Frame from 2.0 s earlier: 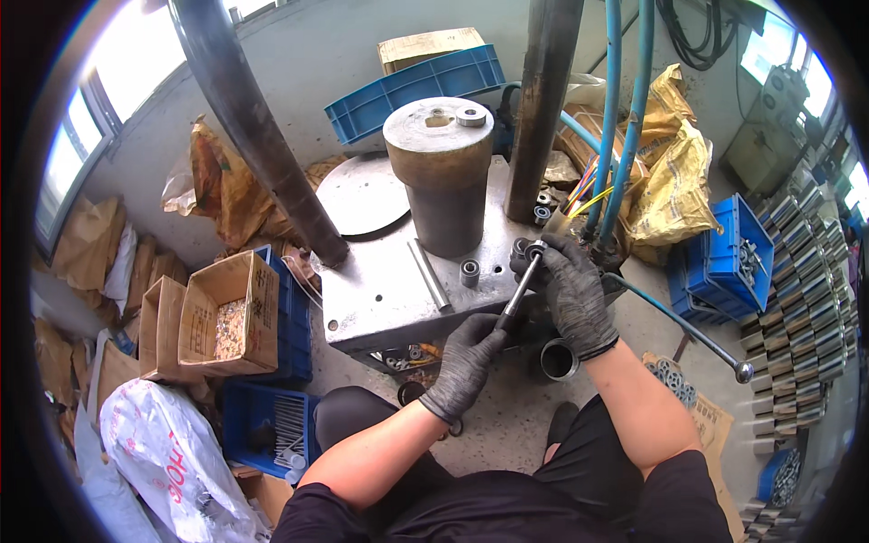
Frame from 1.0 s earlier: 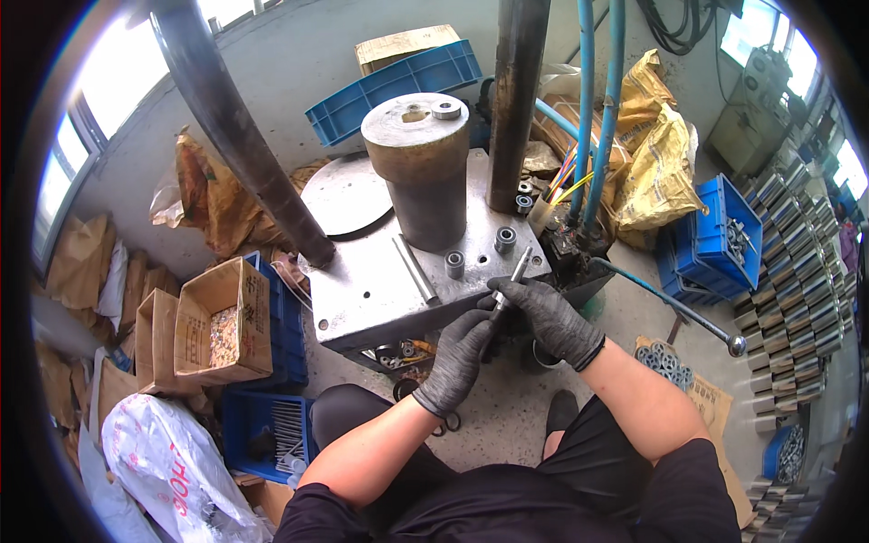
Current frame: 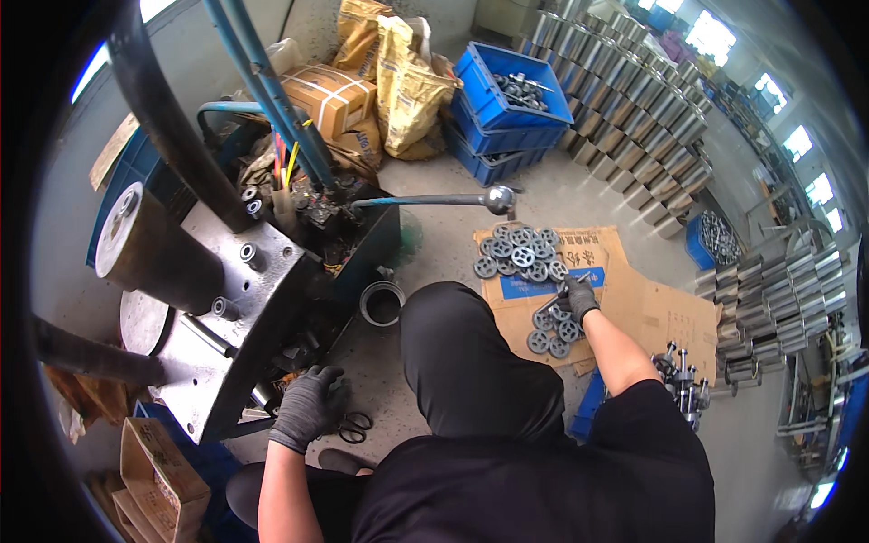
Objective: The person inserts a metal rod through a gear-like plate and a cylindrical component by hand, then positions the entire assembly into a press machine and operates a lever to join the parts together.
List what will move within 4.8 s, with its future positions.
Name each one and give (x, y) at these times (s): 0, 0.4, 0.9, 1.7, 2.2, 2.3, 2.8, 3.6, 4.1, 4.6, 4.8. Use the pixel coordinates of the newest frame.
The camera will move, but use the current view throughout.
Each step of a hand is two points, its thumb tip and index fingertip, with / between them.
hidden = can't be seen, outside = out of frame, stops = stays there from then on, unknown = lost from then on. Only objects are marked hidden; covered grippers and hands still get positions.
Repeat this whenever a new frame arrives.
steel rod shaft: (561, 295) (581, 345) (536, 332) hidden hidden hidden (557, 345) (465, 240) (286, 344) (292, 363) (279, 360)
spoked metal gear: hidden hidden hidden hidden hidden hidden (536, 349) (469, 243) (346, 373) (352, 389) (339, 383)
small steel bearing: hidden hidden hidden hidden hidden hidden hidden hidden (276, 337) (280, 357) (265, 354)
left hand: (347, 394)/(340, 373) (340, 405)/(334, 390) (310, 421)/(304, 411) (331, 416)/(328, 408) (344, 413)/(339, 408) (332, 420)/(327, 414) (333, 419)/(321, 406) (346, 377)/(337, 359) (326, 355)/(327, 343) (333, 370)/(344, 366) (314, 364)/(322, 359)
right hand: (565, 272)/(563, 284) (596, 333)/(588, 338) (525, 324)/(526, 326) (528, 336)/(550, 344) (558, 352)/(559, 353) (542, 345)/(543, 349) (525, 343)/(523, 343) (465, 261)/(464, 254) (327, 340)/(341, 338) (352, 289)/(327, 292) (350, 291)/(326, 294)

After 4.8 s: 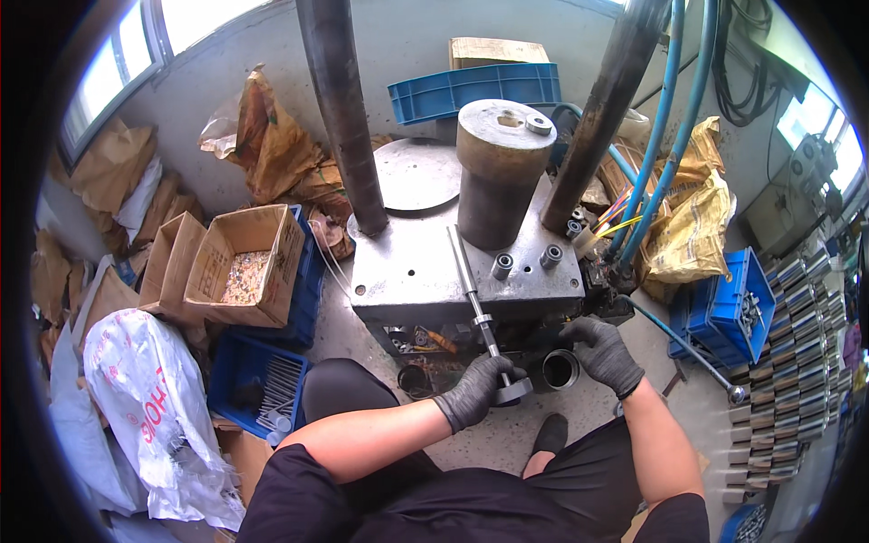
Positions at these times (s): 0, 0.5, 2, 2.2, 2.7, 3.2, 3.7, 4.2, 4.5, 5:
steel rod shaft: (487, 334) (478, 319) (500, 66) (502, 76) (508, 84) (513, 79) stops
spoked metal gear: (511, 392) (498, 369) (516, 116) stops
long steel tube: (460, 259) (455, 257) (494, 3) (499, 11) (514, 23) (522, 19) stops
blue lever with ball knob: (682, 342) (682, 342) (682, 342) (682, 342) (675, 341) (656, 359) stops
small steel bearing: (482, 319) (470, 300) (503, 51) (504, 59) (512, 69) stops
left hand: (512, 364)/(515, 366) (497, 332)/(502, 344) (515, 95)/(511, 94) (515, 99)/(510, 91) (525, 95)/(518, 84) (525, 54)/(527, 76) (530, 57)/(531, 78) (543, 77)/(518, 49) (539, 79)/(520, 54) (525, 87)/(516, 55)
right hand: (581, 348)/(567, 333) (557, 374)/(556, 367) (553, 380)/(555, 362) (612, 385)/(616, 359) (688, 386)/(686, 369) (654, 432)/(658, 426) (658, 427)/(663, 423) (661, 424)/(665, 416) stops

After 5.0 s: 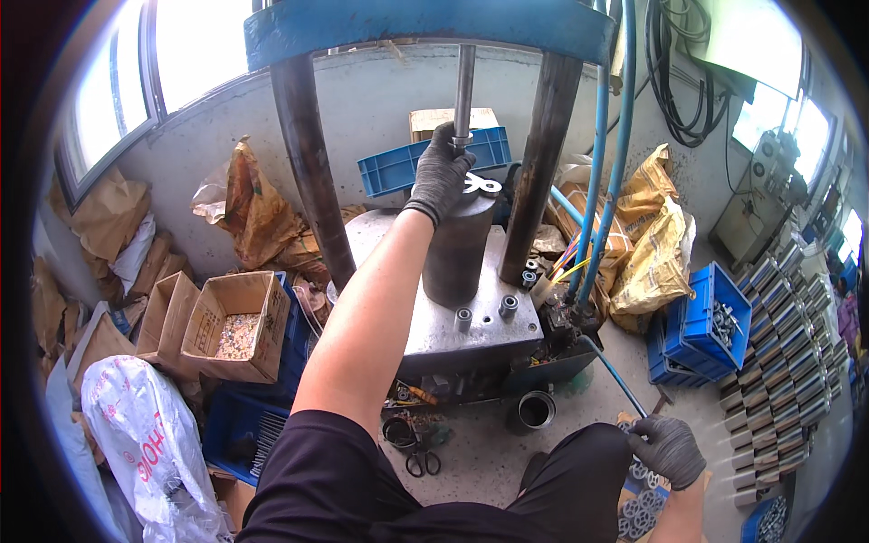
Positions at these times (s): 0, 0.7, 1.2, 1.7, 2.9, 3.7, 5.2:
long steel tube: (464, 90) (462, 96) (465, 95) (464, 97) (459, 102) (457, 104) (455, 113)
blue lever with ball knob: (621, 381) (639, 352) (639, 359) (628, 378) (646, 332) (625, 374) (621, 371)
left hand: (470, 157)/(460, 129) (467, 159)/(456, 134) (471, 156)/(460, 136) (473, 158)/(461, 139) (471, 151)/(463, 146) (453, 141)/(461, 144) (462, 142)/(463, 153)
right hand: (631, 441)/(636, 433) (679, 336)/(680, 323) (675, 361)/(668, 344) (645, 427)/(641, 418) (686, 286)/(685, 267) (646, 423)/(642, 413) (645, 423)/(640, 410)

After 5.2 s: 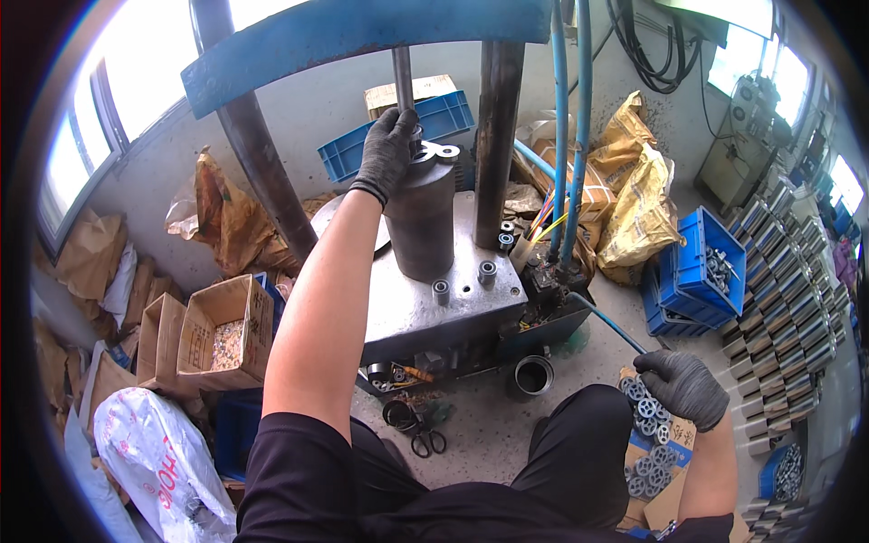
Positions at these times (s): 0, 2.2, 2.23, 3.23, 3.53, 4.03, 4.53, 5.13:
spoked metal gear: (422, 152) (397, 154) (399, 153) (418, 152) (424, 150) (429, 152) (418, 146) (403, 138)
long steel tube: (403, 81) (386, 90) (388, 90) (405, 84) stops
blue lever with ball knob: (616, 329) (636, 308) (636, 312) (641, 324) stops
left hand: (414, 110)/(418, 121) (376, 125)/(380, 116) (377, 124)/(381, 116) (394, 124)/(394, 113) (414, 117)/(410, 115) (427, 139)/(412, 119) stops
right hand: (646, 383)/(639, 370) (660, 297)/(666, 290) (656, 312)/(662, 302) (461, 309)/(459, 296) (448, 299)/(448, 286) (443, 299)/(444, 291) (459, 264)/(460, 254) (444, 159)/(445, 147)

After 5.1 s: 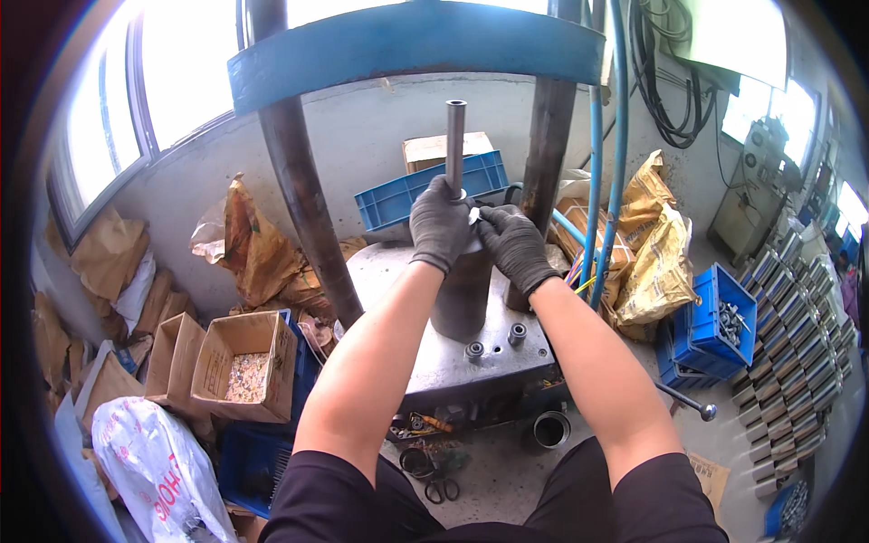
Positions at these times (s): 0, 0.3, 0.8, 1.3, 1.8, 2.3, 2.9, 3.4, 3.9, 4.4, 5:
steel rod shaft: hidden (428, 198) (465, 205) (475, 207) (474, 205) (473, 206) (472, 196) (477, 198) stops
spoked metal gear: (450, 202) (444, 197) (455, 191) (470, 182) (466, 183) (462, 178) (478, 163) (482, 168) stops
long steel tube: (455, 145) (358, 199) (377, 160) (422, 124) (407, 123) (413, 113) (470, 89) stops
blue lever with ball knob: (668, 391) (668, 391) (668, 391) (649, 378) (658, 333) (652, 316) (655, 315) (657, 374) (650, 378) (642, 398) (648, 394)
small steel bearing: (458, 194) (416, 197) (429, 183) (455, 168) hidden hidden hidden hidden hidden hidden hidden
left hand: (471, 199)/(457, 187) (433, 180)/(401, 170) (452, 178)/(440, 175) (473, 174)/(464, 162) (467, 169)/(458, 162) (462, 163)/(455, 160) (493, 157)/(476, 145) (491, 155)/(478, 145) (493, 161)/(479, 149) (493, 157)/(479, 146) (486, 156)/(477, 147)
right hand: (485, 224)/(486, 211) (473, 226)/(481, 208) (484, 225)/(488, 205) (664, 400)/(663, 388) (670, 265)/(676, 262) (661, 232)/(662, 226) (668, 246)/(667, 233) (681, 379)/(679, 359) (667, 413)/(660, 397) (658, 462)/(654, 455) (660, 445)/(656, 435)

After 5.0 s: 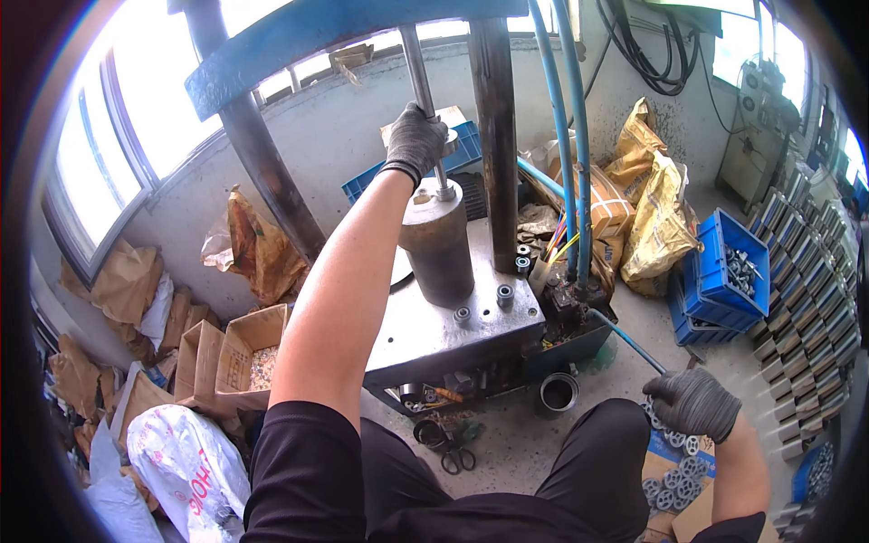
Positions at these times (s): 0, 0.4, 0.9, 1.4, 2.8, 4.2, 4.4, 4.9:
steel rod shaft: (440, 174) (441, 175) (444, 173) (444, 174) (443, 174) (474, 352) (475, 365) (470, 365)
spoked metal gear: (444, 138) (447, 140) (449, 138) (449, 138) (448, 140) (461, 338) (462, 352) (460, 349)
long steel tube: (417, 69) (419, 71) (422, 71) (422, 69) (421, 71) (368, 302) (408, 312) (423, 305)
blue lever with ball knob: (637, 348) (635, 338) (646, 282) (634, 350) (632, 343) (639, 294) (616, 331) (643, 331)
small steel bearing: (445, 193) (447, 192) (449, 191) (448, 191) (447, 190) (497, 361) (501, 387) (485, 384)
left hand: (443, 128)/(433, 122) (442, 127)/(434, 120) (445, 127)/(437, 120) (444, 124)/(435, 118) (447, 129)/(434, 123) (448, 316)/(441, 298) (448, 330)/(460, 323) (438, 321)/(458, 327)
right hand: (656, 403)/(652, 392) (660, 372)/(657, 361) (665, 208)/(661, 187) (656, 411)/(653, 402) (656, 393)/(652, 381) (666, 239)/(665, 231) (648, 349)/(647, 337) (507, 414)/(507, 403)

